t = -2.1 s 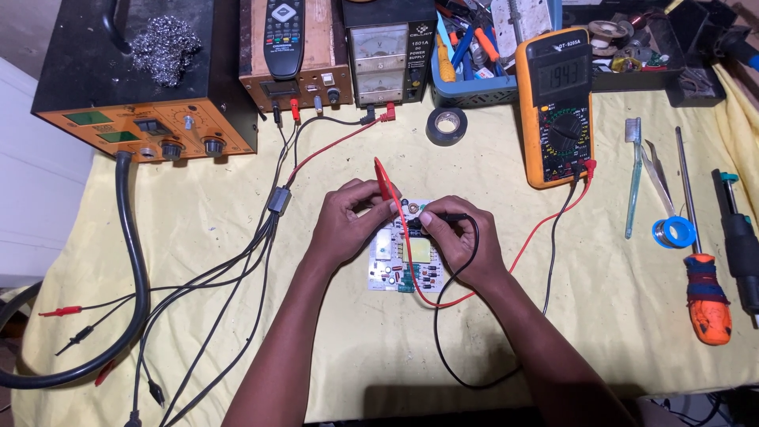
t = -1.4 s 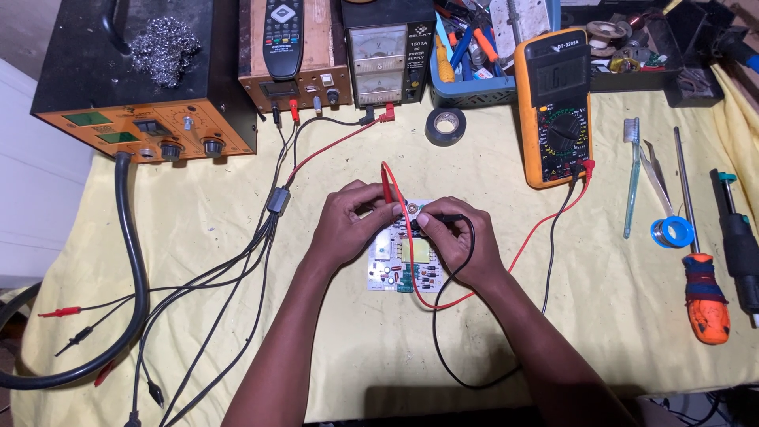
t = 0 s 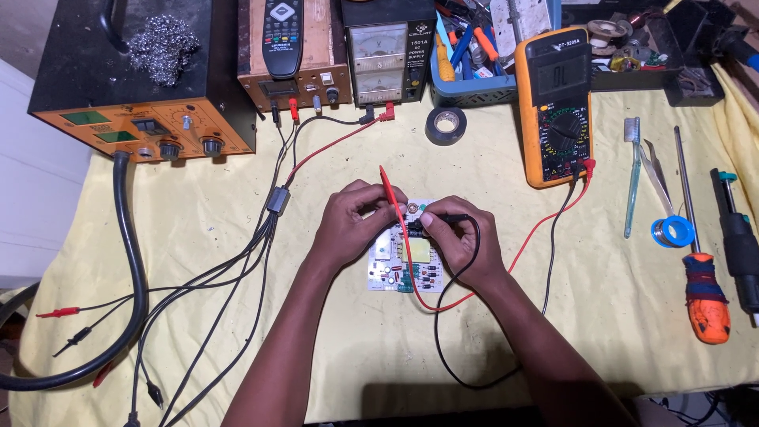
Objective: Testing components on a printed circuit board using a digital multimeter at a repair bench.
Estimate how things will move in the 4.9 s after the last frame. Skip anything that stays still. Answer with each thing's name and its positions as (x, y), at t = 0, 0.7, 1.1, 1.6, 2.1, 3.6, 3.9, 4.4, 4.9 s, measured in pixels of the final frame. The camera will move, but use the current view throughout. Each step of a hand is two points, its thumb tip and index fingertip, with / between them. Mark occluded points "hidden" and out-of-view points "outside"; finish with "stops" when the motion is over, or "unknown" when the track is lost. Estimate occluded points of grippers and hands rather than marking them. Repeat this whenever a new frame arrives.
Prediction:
white circuit board: (407, 247) (407, 247) (407, 247) (407, 247) (407, 247) (408, 246) (407, 247) (408, 245) (378, 201)
red multimeter probe: (388, 189) (387, 188) (386, 187) (381, 185) (387, 187) (464, 221) (485, 173) (494, 164) (481, 167)
black multimeter probe: (446, 218) (431, 227) (430, 227) (438, 225) (441, 220) (485, 175) (506, 182) (509, 174) (500, 173)
left hand: (403, 208)/(405, 200) (405, 209)/(407, 200) (405, 208)/(406, 201) (403, 205)/(404, 196) (401, 208)/(401, 202) (414, 207)/(419, 198) (398, 221)/(399, 199) (399, 211)/(407, 193) (345, 174)/(335, 156)
right hand: (424, 214)/(420, 224) (411, 223)/(405, 223) (411, 222)/(405, 222) (417, 218)/(413, 223) (418, 214)/(416, 220) (488, 196)/(477, 195) (483, 174)/(486, 160) (496, 170)/(494, 150) (482, 175)/(491, 144)

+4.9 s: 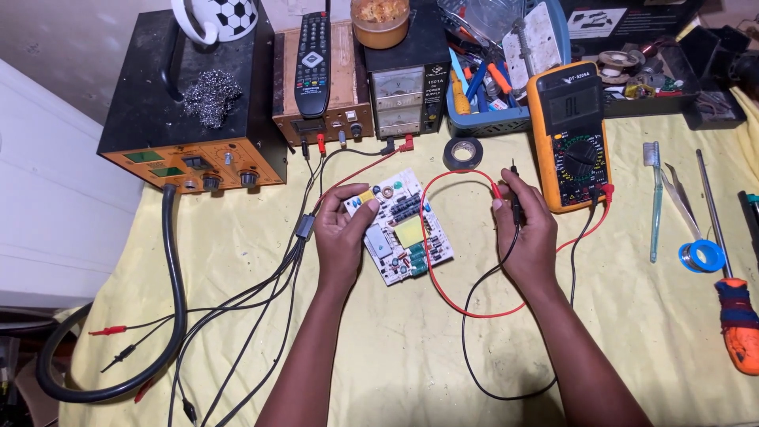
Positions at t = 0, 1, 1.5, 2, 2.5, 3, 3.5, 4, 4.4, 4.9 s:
white circuit board: (398, 227) (390, 192) (400, 191) (425, 198) (470, 215) (472, 216) (467, 214) (405, 185) (395, 188) (402, 200)
red multimeter probe: (497, 193) (471, 181) (476, 201) stops
black multimeter probe: (516, 199) (493, 214) (480, 220) hidden hidden hidden hidden (470, 234) stops
left hand: (368, 202)/(359, 186) (359, 200)/(346, 170) (368, 208)/(359, 175) (399, 221)/(390, 190) (440, 251)/(463, 249) (435, 244)/(450, 220) (437, 243)/(451, 223) (380, 201)/(379, 187) (379, 208)/(361, 192) (379, 213)/(367, 189)
right hand: (499, 201)/(506, 172) (493, 208)/(474, 185) (483, 212)/(460, 210) (457, 232)/(466, 186) (500, 219)/(501, 178) (511, 210)/(500, 175) (520, 204)/(493, 175) (485, 208)/(471, 215) (505, 202)/(485, 211) (496, 204)/(478, 214)

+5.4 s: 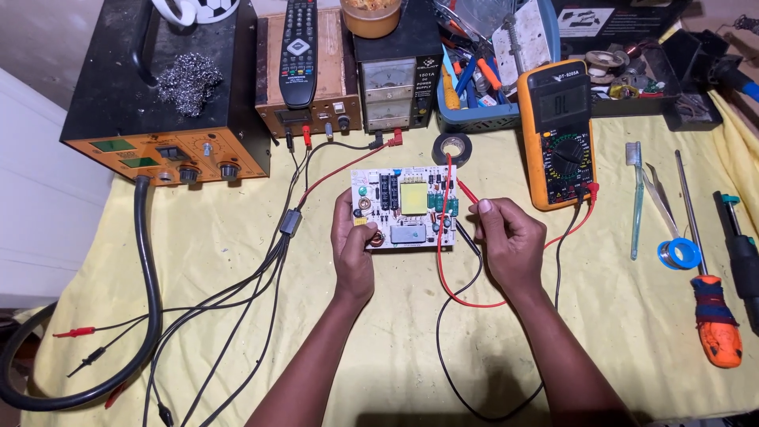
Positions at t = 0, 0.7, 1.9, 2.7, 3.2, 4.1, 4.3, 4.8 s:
metal tweezers: (659, 198) (659, 198) (659, 181) (391, 222) (391, 221) (399, 215) stops
left hand: (371, 227)/(364, 189) (374, 231)/(370, 186) (364, 224)/(366, 191) (376, 230)/(373, 186) (378, 228)/(376, 184) stops
right hand: (484, 202)/(467, 211) (484, 201)/(466, 211) (671, 195)/(661, 190) (407, 239)/(394, 220) (410, 233)/(394, 220) (416, 224)/(405, 214) stops

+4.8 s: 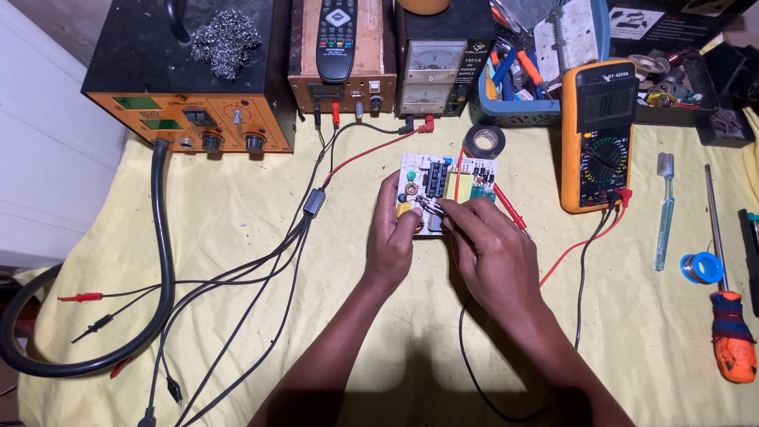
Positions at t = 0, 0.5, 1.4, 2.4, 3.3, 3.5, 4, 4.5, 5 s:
white circuit board: (446, 196) (446, 196) (447, 195) (446, 193) (453, 201) (458, 200) (464, 197) stops
metal tweezers: (433, 206) (432, 207) (433, 208) (465, 203) (509, 222) (518, 219) stops
left hand: (415, 213)/(415, 167) (416, 215)/(416, 169) (417, 214)/(415, 168) (415, 213)/(413, 167) (406, 192)/(416, 166) (418, 212)/(418, 163) (417, 223)/(417, 161) (434, 218)/(424, 160) (437, 204)/(422, 162)
right hand: (452, 220)/(439, 207) (456, 218)/(438, 209) (446, 222)/(438, 207) (474, 215)/(465, 197) (494, 223)/(494, 212) (502, 220)/(503, 209) (510, 218)/(510, 207) stops

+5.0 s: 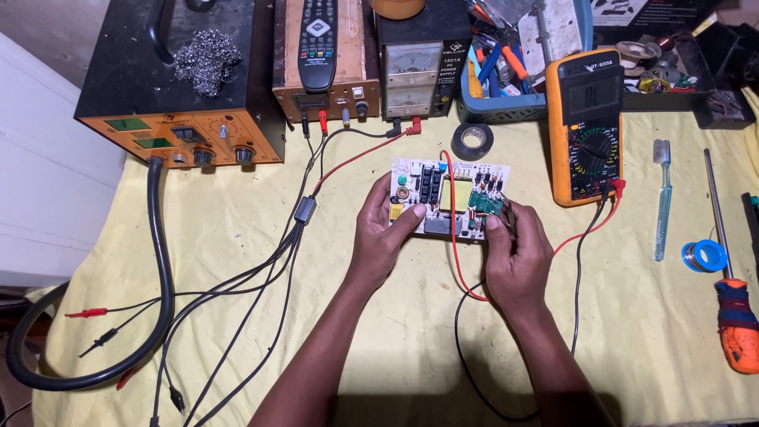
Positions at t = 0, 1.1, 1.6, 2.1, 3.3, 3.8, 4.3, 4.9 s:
white circuit board: (448, 199) (435, 196) (437, 203) (430, 194) (435, 195) (443, 199) (438, 181) (442, 176)
metal tweezers: (508, 216) (456, 269) (551, 236) (513, 234) (517, 242) (512, 247) (517, 242) (437, 217)
left hand: (421, 207)/(404, 166) (411, 199)/(398, 172) (404, 198)/(397, 173) (398, 196)/(392, 168) (389, 192)/(394, 164) (399, 196)/(405, 169) (411, 205)/(400, 164) (413, 203)/(400, 162)
right hand: (498, 216)/(496, 207) (424, 259)/(443, 248) (542, 210)/(543, 220) (512, 220)/(515, 192) (503, 211)/(501, 197) (490, 218)/(488, 207) (495, 226)/(529, 202) (429, 221)/(428, 208)

